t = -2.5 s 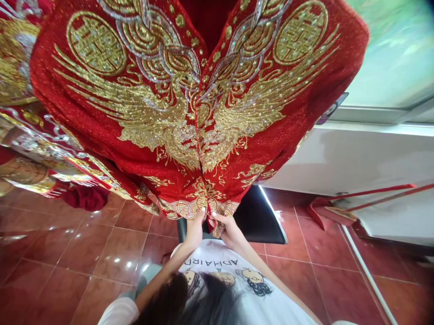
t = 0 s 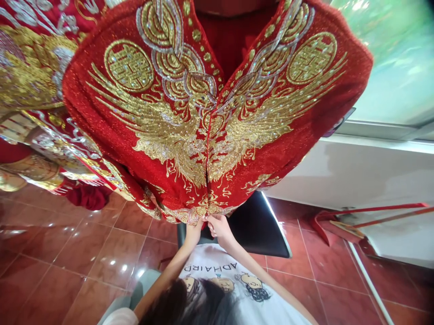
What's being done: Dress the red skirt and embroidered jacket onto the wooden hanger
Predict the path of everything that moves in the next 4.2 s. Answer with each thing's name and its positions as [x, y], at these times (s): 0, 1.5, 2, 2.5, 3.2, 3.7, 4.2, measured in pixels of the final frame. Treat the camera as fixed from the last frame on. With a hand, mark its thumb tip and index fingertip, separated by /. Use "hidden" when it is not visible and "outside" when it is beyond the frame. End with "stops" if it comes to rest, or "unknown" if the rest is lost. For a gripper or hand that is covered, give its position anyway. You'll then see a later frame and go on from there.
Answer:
red jacket with gold phoenix embroidery: [209, 140] [204, 163] [207, 159] [207, 159] [206, 153] [204, 162] [216, 161]
left hand: [205, 216]/[203, 218] [200, 205]/[198, 202] unknown
right hand: [206, 217]/[207, 222] [210, 102]/[223, 97] unknown

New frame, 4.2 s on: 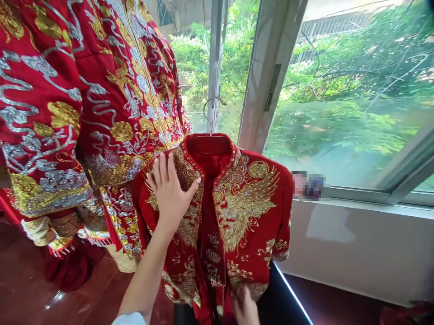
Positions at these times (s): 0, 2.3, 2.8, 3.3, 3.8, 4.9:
red jacket with gold phoenix embroidery: [220, 221] [286, 319] outside stops
red pleated skirt: [212, 257] [217, 225] [216, 224] [218, 234] [218, 232] [220, 236]
left hand: [199, 180]/[170, 155] [209, 213]/[202, 203] [196, 275]/[195, 279] [198, 202]/[206, 196] [200, 213]/[200, 210] [184, 195]/[181, 200]
right hand: [233, 296]/[231, 295] [283, 265]/[283, 269] [295, 219]/[294, 207] [219, 209]/[219, 210] [248, 289]/[237, 284] [249, 218]/[249, 232]

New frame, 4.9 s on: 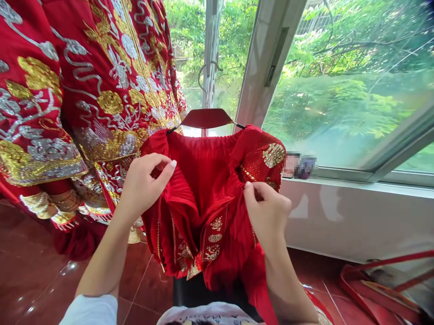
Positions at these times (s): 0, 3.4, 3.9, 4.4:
red pleated skirt: [212, 208] [204, 220] [200, 224] [200, 211]
right hand: [238, 189]/[237, 201] [264, 150]/[270, 164] [265, 147]/[272, 159] [261, 149]/[269, 164]

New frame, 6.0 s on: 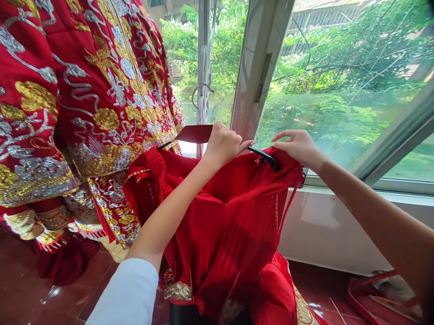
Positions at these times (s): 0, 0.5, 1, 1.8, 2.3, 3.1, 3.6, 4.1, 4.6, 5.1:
red pleated skirt: [217, 230] [223, 219] [202, 227] [200, 223] [200, 223] [200, 223] [203, 222] [204, 228] [203, 232] [201, 229]
left hand: [256, 140]/[234, 145] [255, 140]/[233, 145] [244, 139]/[238, 142] [143, 181]/[148, 178] unknown
right hand: [272, 147]/[271, 143] [301, 124]/[296, 121] [232, 181]/[235, 179] [192, 129]/[205, 137] [191, 129]/[207, 138] [192, 131]/[209, 138] [191, 130]/[207, 137] [191, 129]/[205, 139] [250, 157]/[244, 147] [250, 160]/[259, 170]

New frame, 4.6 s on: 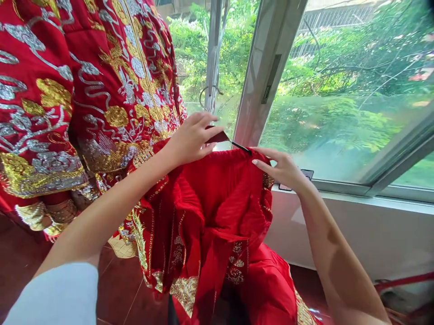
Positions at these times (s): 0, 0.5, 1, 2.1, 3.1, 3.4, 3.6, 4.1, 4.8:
red pleated skirt: [207, 230] [205, 227] [216, 219] [210, 222] [206, 226] [207, 225] [202, 226] [213, 225] [213, 227]
wooden hanger: [212, 135] [201, 133] [202, 134] [198, 133] [209, 135] stops
left hand: [213, 143]/[222, 131] [237, 144]/[231, 145] [242, 142]/[234, 144] [241, 143]/[231, 149] [211, 129]/[219, 123] [165, 140]/[168, 136] [163, 140]/[165, 142] [166, 148]/[168, 144] [172, 141]/[169, 149]
right hand: [257, 157]/[251, 148] [257, 161]/[265, 171] [278, 130]/[284, 136] [266, 163]/[266, 171] [263, 210]/[256, 210] [248, 170]/[242, 148] [246, 158]/[237, 147] [250, 140]/[244, 140] [253, 139]/[256, 152]

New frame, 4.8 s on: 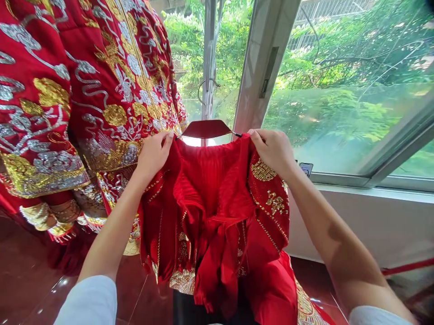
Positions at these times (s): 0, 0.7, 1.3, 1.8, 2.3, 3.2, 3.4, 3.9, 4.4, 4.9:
red pleated skirt: [214, 221] [210, 204] [210, 208] stops
left hand: [171, 139]/[169, 147] [195, 206]/[196, 217] [188, 217]/[186, 222] [200, 221]/[194, 214] [202, 231]/[203, 229] [200, 239]/[202, 244] [199, 240]/[201, 243] [199, 242]/[202, 243] [200, 241]/[203, 246] [200, 244]/[202, 249]
right hand: [252, 134]/[255, 147] [217, 199]/[227, 216] [209, 200]/[214, 208] [220, 207]/[223, 218] [207, 217]/[213, 226] [198, 250]/[199, 260] [199, 240]/[197, 244] [204, 238]/[202, 241] [204, 239]/[202, 244] [200, 241]/[200, 243]

